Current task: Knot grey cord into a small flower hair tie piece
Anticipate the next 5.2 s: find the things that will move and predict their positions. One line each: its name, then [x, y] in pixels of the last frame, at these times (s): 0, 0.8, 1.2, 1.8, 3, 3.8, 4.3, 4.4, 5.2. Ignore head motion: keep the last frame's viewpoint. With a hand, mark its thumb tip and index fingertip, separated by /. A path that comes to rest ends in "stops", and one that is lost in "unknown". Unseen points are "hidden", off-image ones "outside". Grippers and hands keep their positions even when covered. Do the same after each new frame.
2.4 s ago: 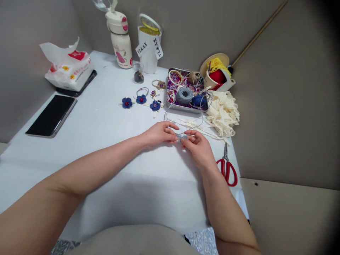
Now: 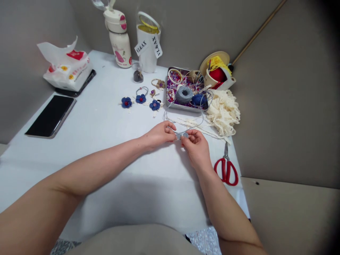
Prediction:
grey knotted cord flower: [181, 135] [181, 135] [180, 136] [179, 138] [175, 143] [176, 143] [175, 142] [175, 143] [176, 140]
thin white string: hidden hidden hidden hidden [180, 140] [184, 137] [191, 137] [192, 137] [206, 136]
left hand: [176, 139]/[175, 130] [179, 135]/[177, 130] [178, 138]/[176, 129] [179, 136]/[178, 128] [167, 138]/[174, 144] [169, 135]/[173, 137] [169, 136]/[173, 139] [169, 136]/[173, 138] [173, 140]/[175, 139]
right hand: [181, 136]/[187, 134] [183, 137]/[186, 134] [182, 137]/[184, 134] [181, 139]/[185, 133] [187, 144]/[180, 142] [189, 137]/[186, 138] [185, 135]/[183, 136] [187, 135]/[184, 135] [219, 126]/[220, 130]

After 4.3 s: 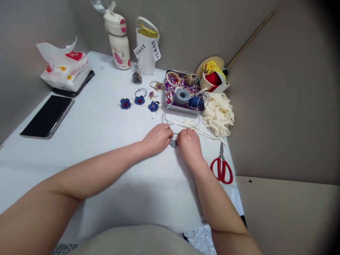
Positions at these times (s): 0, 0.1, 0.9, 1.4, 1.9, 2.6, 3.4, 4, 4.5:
grey knotted cord flower: [173, 143] [174, 143] [175, 140] [180, 137] [180, 139] [177, 132] [180, 135] [177, 141] [177, 143]
thin white string: [189, 138] [190, 138] [204, 137] [193, 144] [184, 141] [184, 136] [191, 134] [197, 133] [181, 144]
left hand: [168, 137]/[171, 140] [168, 137]/[172, 139] [171, 141]/[173, 140] [179, 138]/[175, 134] [179, 139]/[177, 136] [177, 134]/[176, 134] [180, 137]/[178, 136] [176, 142]/[175, 140] [176, 142]/[177, 142]
right hand: [183, 136]/[181, 137] [185, 136]/[182, 136] [216, 127]/[216, 131] [197, 134]/[199, 133] [182, 139]/[184, 140] [187, 133]/[187, 131] [183, 132]/[184, 136] [205, 129]/[206, 129] [181, 140]/[182, 142]

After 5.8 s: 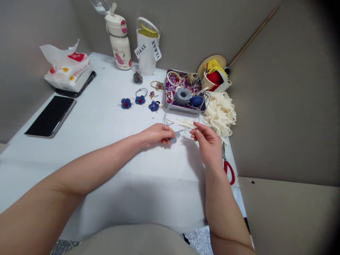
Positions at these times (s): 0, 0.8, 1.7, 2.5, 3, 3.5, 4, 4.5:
grey knotted cord flower: [175, 137] [176, 133] [176, 133] [179, 133] [178, 131] [182, 134] stops
thin white string: [189, 131] [179, 137] [179, 137] [178, 137] [179, 136] [181, 139] [183, 143] [183, 145]
left hand: [177, 137]/[175, 139] [178, 133]/[175, 135] [177, 133]/[176, 135] [176, 135]/[178, 137] [176, 131]/[178, 133] [178, 136]/[181, 137] [181, 135]/[182, 134] [182, 134]/[183, 133]
right hand: [196, 132]/[195, 123] [182, 136]/[183, 138] [183, 136]/[183, 139] [181, 136]/[181, 139] [181, 137]/[182, 138] [180, 138]/[184, 135] [182, 135]/[180, 137] [186, 131]/[187, 133]

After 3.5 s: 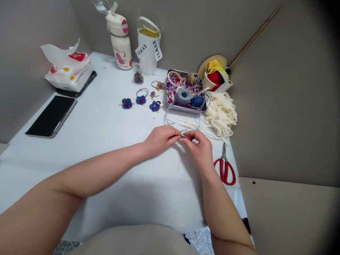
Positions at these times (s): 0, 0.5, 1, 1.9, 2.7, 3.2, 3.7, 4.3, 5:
grey knotted cord flower: [183, 135] [183, 136] [184, 134] [183, 136] [179, 133] [182, 140] [182, 139] [181, 139] [179, 140]
thin white string: [182, 140] [184, 143] [184, 145] [193, 139] [186, 137] [184, 140] [184, 140] [183, 140] [181, 139]
right hand: [181, 138]/[185, 136] [183, 135]/[181, 137] [187, 131]/[189, 133] [203, 126]/[208, 135] [191, 132]/[191, 131] [185, 135]/[187, 140] [185, 135]/[187, 139] [183, 136]/[185, 140] [183, 137]/[183, 140]

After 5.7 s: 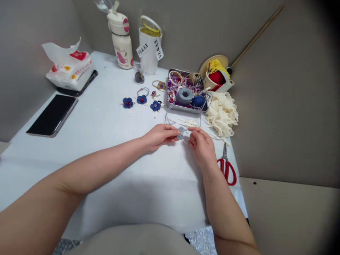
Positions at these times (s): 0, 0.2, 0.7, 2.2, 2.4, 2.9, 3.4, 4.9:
thin white string: [189, 133] [191, 131] [198, 133] [185, 135] stops

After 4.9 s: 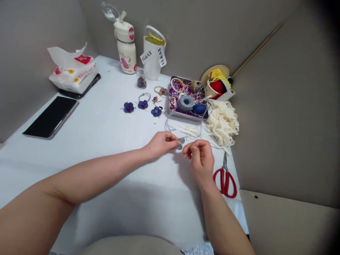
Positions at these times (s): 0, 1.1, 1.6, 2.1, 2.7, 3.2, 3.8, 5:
grey knotted cord flower: [180, 143] [178, 152] stops
thin white string: [185, 144] [191, 147] [196, 147] [194, 148] [181, 151] [180, 151] [185, 150] [191, 147]
left hand: [181, 143]/[179, 145] [177, 149]/[182, 148] [173, 153]/[186, 148] [178, 156]/[185, 149] [178, 152]/[179, 151] [179, 152]/[179, 152] [179, 154]/[179, 157] [176, 147]/[176, 148]
right hand: [195, 146]/[193, 150] [201, 140]/[200, 141] [208, 140]/[208, 140] [206, 140]/[205, 140] [184, 152]/[185, 152] [180, 154]/[183, 154] [190, 150]/[189, 151] [200, 147]/[196, 146]

